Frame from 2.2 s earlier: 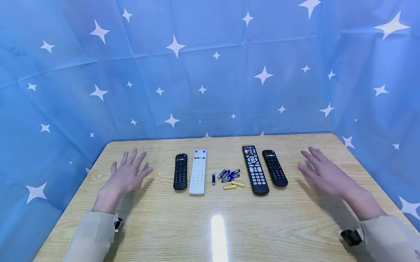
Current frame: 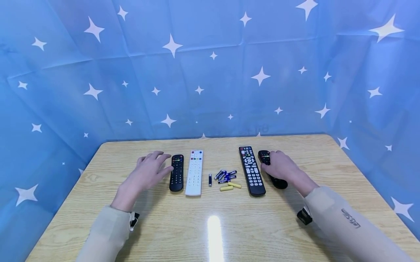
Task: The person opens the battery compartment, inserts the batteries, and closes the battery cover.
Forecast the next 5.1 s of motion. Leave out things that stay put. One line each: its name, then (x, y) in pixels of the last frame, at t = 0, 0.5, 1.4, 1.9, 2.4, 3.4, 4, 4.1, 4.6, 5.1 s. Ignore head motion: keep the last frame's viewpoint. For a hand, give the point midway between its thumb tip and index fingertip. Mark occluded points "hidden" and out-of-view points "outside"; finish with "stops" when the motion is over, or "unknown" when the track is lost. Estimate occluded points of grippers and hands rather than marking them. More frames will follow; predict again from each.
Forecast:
small black remote control: (272, 170) (275, 166) (273, 159) (269, 160) (263, 160) (250, 163) (244, 166) (243, 166) (238, 166) (235, 168)
black battery cover: hidden hidden hidden (275, 176) (265, 175) (251, 179) (243, 182) (242, 182) (237, 182) (234, 184)
left hand: (177, 161) (181, 162) (186, 162) (188, 164) (194, 169) (205, 175) (216, 177) (219, 177) (228, 178) (232, 179)
right hand: (273, 161) (273, 158) (273, 151) (269, 150) (265, 147) (256, 148) (250, 149) (249, 150) (245, 149) (242, 150)

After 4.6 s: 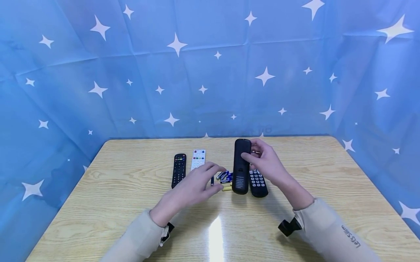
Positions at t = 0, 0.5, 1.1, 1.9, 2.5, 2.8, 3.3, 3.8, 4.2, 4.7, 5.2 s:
small black remote control: (241, 167) (238, 168) (237, 169) (235, 169) (231, 171) (230, 172) (229, 174) (230, 173) (232, 171) (233, 170) (239, 169)
black battery cover: (240, 183) (237, 184) (235, 184) (232, 185) (228, 187) (228, 189) (227, 190) (227, 189) (229, 188) (231, 187) (226, 191)
left hand: (230, 178) (234, 179) (236, 181) (238, 182) (235, 180) (234, 181) (233, 183) (233, 183) (235, 182) (236, 183) (232, 187)
right hand: (248, 150) (245, 150) (243, 151) (242, 152) (237, 154) (235, 155) (233, 157) (235, 156) (237, 154) (239, 154) (245, 153)

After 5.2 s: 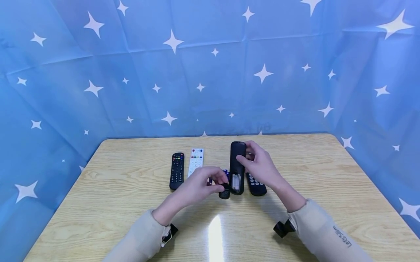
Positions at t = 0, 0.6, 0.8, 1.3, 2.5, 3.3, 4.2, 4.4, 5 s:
black battery cover: (224, 191) (217, 198) (216, 197) (214, 203) stops
left hand: (231, 186) (224, 192) (224, 191) (220, 195) (219, 180) (216, 182) (218, 182) (217, 182) (224, 175)

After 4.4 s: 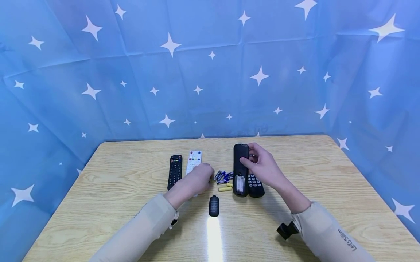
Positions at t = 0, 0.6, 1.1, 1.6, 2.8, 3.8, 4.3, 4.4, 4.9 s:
small black remote control: (241, 170) (240, 170) (238, 169) (236, 169) (234, 167) (234, 164) stops
blue and silver battery: hidden (213, 175) (225, 175) (231, 177) (230, 177) stops
left hand: (215, 183) (222, 177) (233, 177) (239, 177) (237, 171) stops
right hand: (246, 153) (245, 154) (244, 153) (243, 153) (242, 150) (242, 148) stops

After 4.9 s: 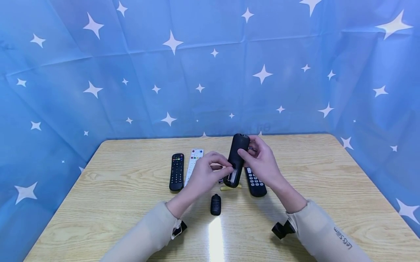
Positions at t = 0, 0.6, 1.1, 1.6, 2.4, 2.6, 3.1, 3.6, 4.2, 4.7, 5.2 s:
small black remote control: (237, 160) (234, 164) (233, 166) (232, 166) (229, 170) (230, 171) (229, 172) (230, 172) (231, 170) (232, 170) (237, 169)
blue and silver battery: (230, 176) (229, 180) (228, 182) (227, 183) (227, 188) (227, 188) (227, 189) (228, 190) (228, 187) (230, 188) (233, 184)
right hand: (245, 145) (242, 146) (241, 149) (239, 150) (236, 154) (236, 155) (235, 155) (235, 155) (238, 153) (238, 153) (244, 151)

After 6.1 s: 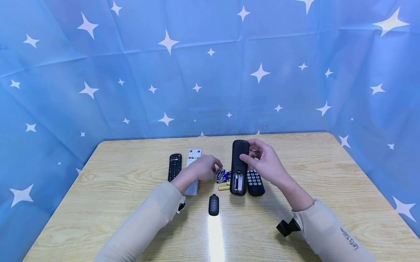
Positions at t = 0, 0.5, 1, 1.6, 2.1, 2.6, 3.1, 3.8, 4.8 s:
blue and silver battery: (236, 183) (236, 184) (236, 183) (235, 182) (234, 182) (231, 181) (227, 178) hidden hidden
blue and silver battery: (218, 173) (216, 172) (216, 171) (215, 171) (215, 177) (221, 181) (224, 181) (226, 180) (229, 178)
left hand: (225, 173) (224, 175) (221, 174) (222, 172) (220, 177) (225, 183) (228, 182) (232, 180) (236, 182)

